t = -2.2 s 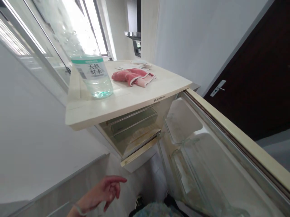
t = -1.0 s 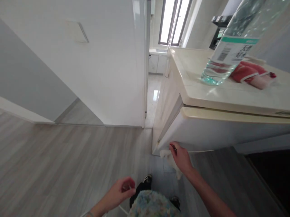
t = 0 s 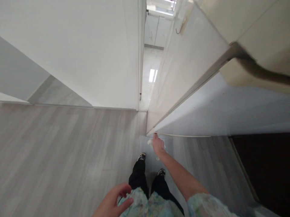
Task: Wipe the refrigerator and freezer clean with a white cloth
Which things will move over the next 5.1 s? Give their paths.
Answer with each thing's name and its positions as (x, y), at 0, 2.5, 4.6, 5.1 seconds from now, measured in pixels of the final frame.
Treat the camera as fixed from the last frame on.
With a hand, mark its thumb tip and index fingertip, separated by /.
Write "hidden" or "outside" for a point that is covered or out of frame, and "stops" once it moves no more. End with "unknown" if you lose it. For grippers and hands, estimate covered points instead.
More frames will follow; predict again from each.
lower freezer door with ribbed cream lining: (179, 136) (174, 147) outside outside
white cloth: (154, 146) (158, 140) (166, 198) (143, 192)
right hand: (157, 140)/(155, 133) (159, 133)/(158, 130) (169, 192)/(168, 187) (149, 191)/(147, 184)

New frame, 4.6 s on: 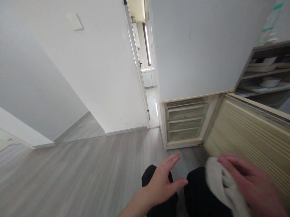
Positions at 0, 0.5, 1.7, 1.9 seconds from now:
white cloth: (224, 186) (168, 188) (165, 159) (164, 160)
left hand: (188, 187)/(179, 157) (180, 178)/(175, 168) (158, 142)/(158, 141) (165, 143)/(164, 139)
right hand: (217, 158)/(216, 163) (182, 186)/(173, 169) (177, 177)/(174, 150) (174, 178)/(167, 148)

